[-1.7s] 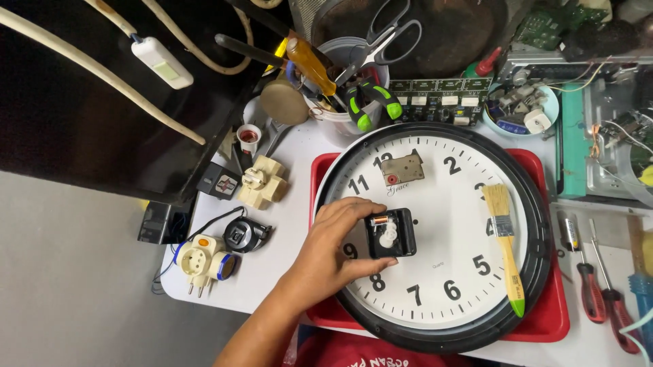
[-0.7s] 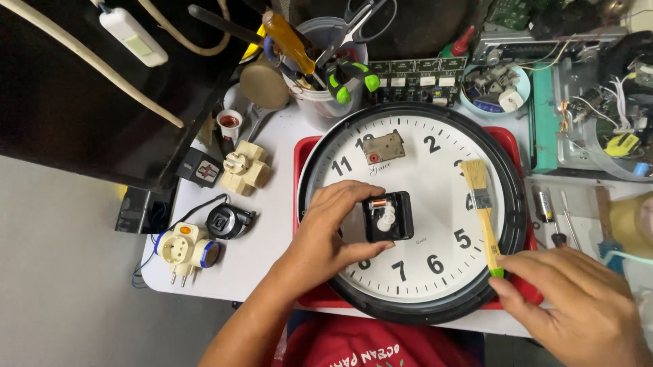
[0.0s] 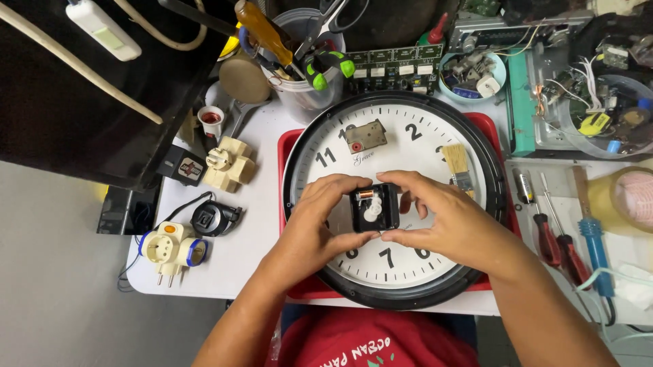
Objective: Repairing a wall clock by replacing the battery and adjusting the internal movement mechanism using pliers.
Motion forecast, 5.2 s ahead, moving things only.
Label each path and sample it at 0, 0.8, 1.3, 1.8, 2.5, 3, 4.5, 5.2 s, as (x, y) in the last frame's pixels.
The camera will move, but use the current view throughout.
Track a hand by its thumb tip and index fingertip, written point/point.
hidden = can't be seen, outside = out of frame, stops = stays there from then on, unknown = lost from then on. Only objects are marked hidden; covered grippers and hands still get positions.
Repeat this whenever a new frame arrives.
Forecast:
silver Energizer AA battery: (525, 187) (525, 187) (525, 187) (525, 187) (525, 187) (525, 187) (418, 174) (425, 178)
right hand: (389, 240)/(381, 178) (388, 237)/(380, 182) (388, 237)/(379, 182) (387, 237)/(380, 180) (385, 237)/(380, 178) (539, 186)/(552, 182) (433, 172)/(431, 157) (436, 168)/(432, 156)

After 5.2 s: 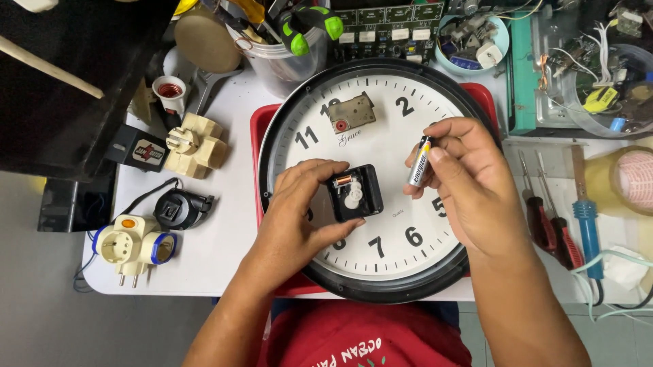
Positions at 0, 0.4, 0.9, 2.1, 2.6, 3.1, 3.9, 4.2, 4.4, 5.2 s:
silver Energizer AA battery: (420, 163) (406, 179) (402, 186) hidden (405, 181) (404, 179) stops
right hand: (434, 153)/(429, 138) (411, 178)/(405, 152) (409, 183)/(395, 164) (398, 181)/(387, 174) (380, 181)/(371, 175) (379, 179)/(374, 178) (379, 181)/(376, 178) (380, 181)/(375, 178) (378, 179)/(376, 177) (376, 182)/(367, 175)

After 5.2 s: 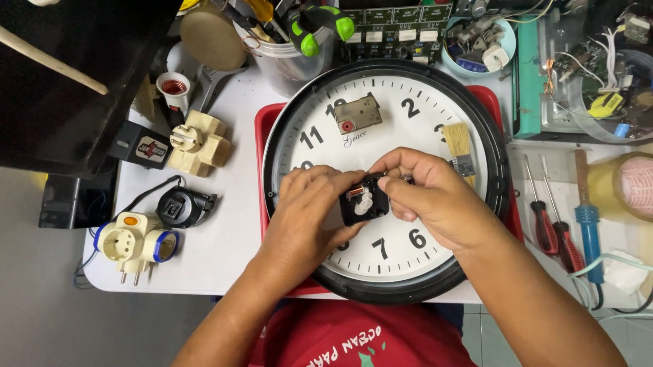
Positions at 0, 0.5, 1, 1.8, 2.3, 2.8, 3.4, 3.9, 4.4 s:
silver Energizer AA battery: (407, 179) (407, 179) hidden hidden hidden hidden hidden hidden (407, 203)
left hand: (368, 221)/(360, 177) (367, 219)/(359, 177) (367, 220)/(360, 177) (368, 221)/(361, 177) (368, 226)/(361, 179) (367, 225)/(360, 179) (368, 224)/(362, 179) (369, 225)/(361, 178) (369, 235)/(355, 175)

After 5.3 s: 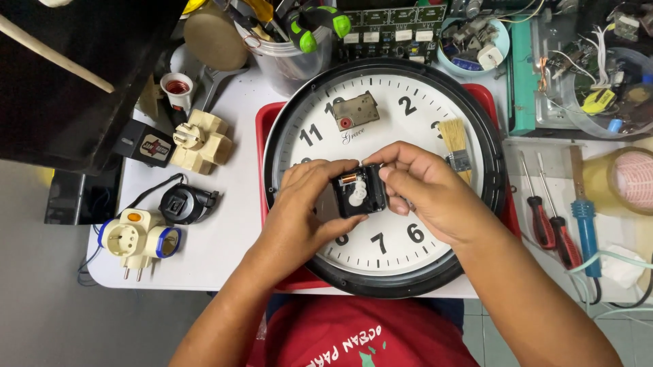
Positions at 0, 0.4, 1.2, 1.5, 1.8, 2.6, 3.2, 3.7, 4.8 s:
silver Energizer AA battery: (403, 188) (403, 184) (396, 185) (394, 185) (394, 185) (395, 187) hidden hidden (407, 214)
right hand: (382, 173)/(368, 166) (383, 175)/(380, 171) (385, 169)/(379, 175) (382, 172)/(379, 173) (383, 172)/(379, 173) (385, 176)/(382, 176) (381, 178)/(380, 177) (388, 173)/(387, 179) (386, 195)/(393, 196)

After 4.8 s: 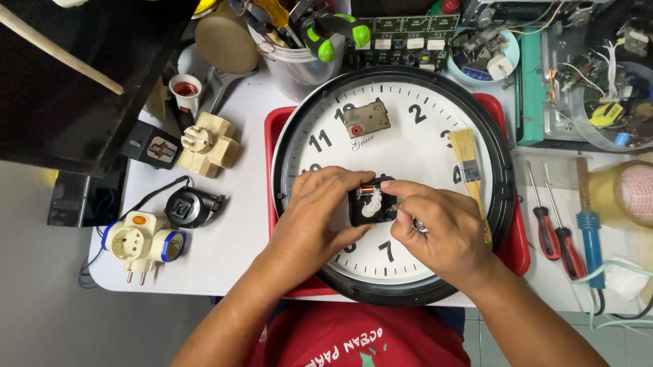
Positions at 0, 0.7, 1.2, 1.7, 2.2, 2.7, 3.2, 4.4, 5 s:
black clock movement mechanism: (372, 201) (371, 200) (363, 189) (364, 192) stops
silver Energizer AA battery: (419, 224) (447, 198) (441, 198) (427, 186) (413, 173) (399, 161) hidden (382, 245) (382, 245)
small metal battery contact: hidden (416, 180) (405, 200) (405, 200) (405, 200) (405, 200) hidden hidden hidden
left hand: (373, 230)/(370, 178) (374, 230)/(365, 174) (369, 217)/(357, 164) (370, 220)/(357, 165) (370, 222)/(358, 167) (372, 223)/(359, 167) (373, 223)/(362, 170) (369, 221)/(353, 172) (371, 224)/(356, 171)
right hand: (398, 204)/(406, 206) (429, 191)/(430, 186) (421, 193)/(417, 181) (416, 164)/(397, 150) (403, 171)/(388, 148) (400, 174)/(397, 142) (390, 176)/(386, 174) (387, 181)/(379, 166) (383, 187)/(375, 173)

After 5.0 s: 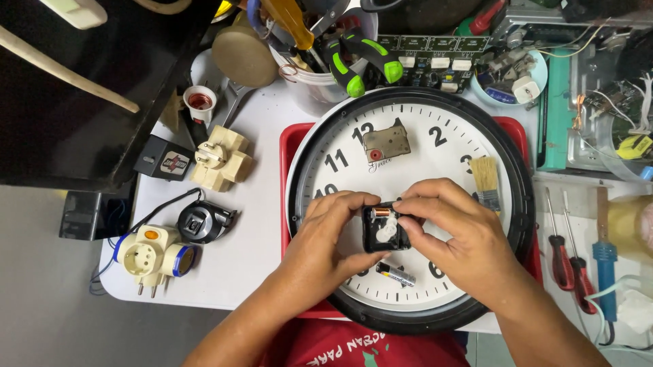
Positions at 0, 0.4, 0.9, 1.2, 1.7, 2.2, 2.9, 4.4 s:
black clock movement mechanism: (386, 227) (386, 228) (388, 229) (387, 229) (391, 230) (360, 199) (334, 182) (364, 207)
small metal battery contact: hidden hidden hidden hidden (391, 203) (422, 205) (467, 208) (433, 330)
left hand: (389, 257)/(375, 203) (390, 258)/(376, 203) (391, 258)/(378, 205) (390, 258)/(378, 206) (395, 263)/(379, 206) (368, 231)/(344, 178) (344, 220)/(314, 162) (369, 241)/(344, 180)
right hand: (403, 221)/(396, 208) (404, 222)/(396, 209) (401, 218)/(397, 214) (401, 216)/(396, 214) (404, 209)/(393, 207) (442, 182)/(428, 176) (458, 228)/(445, 215) (448, 341)/(441, 334)

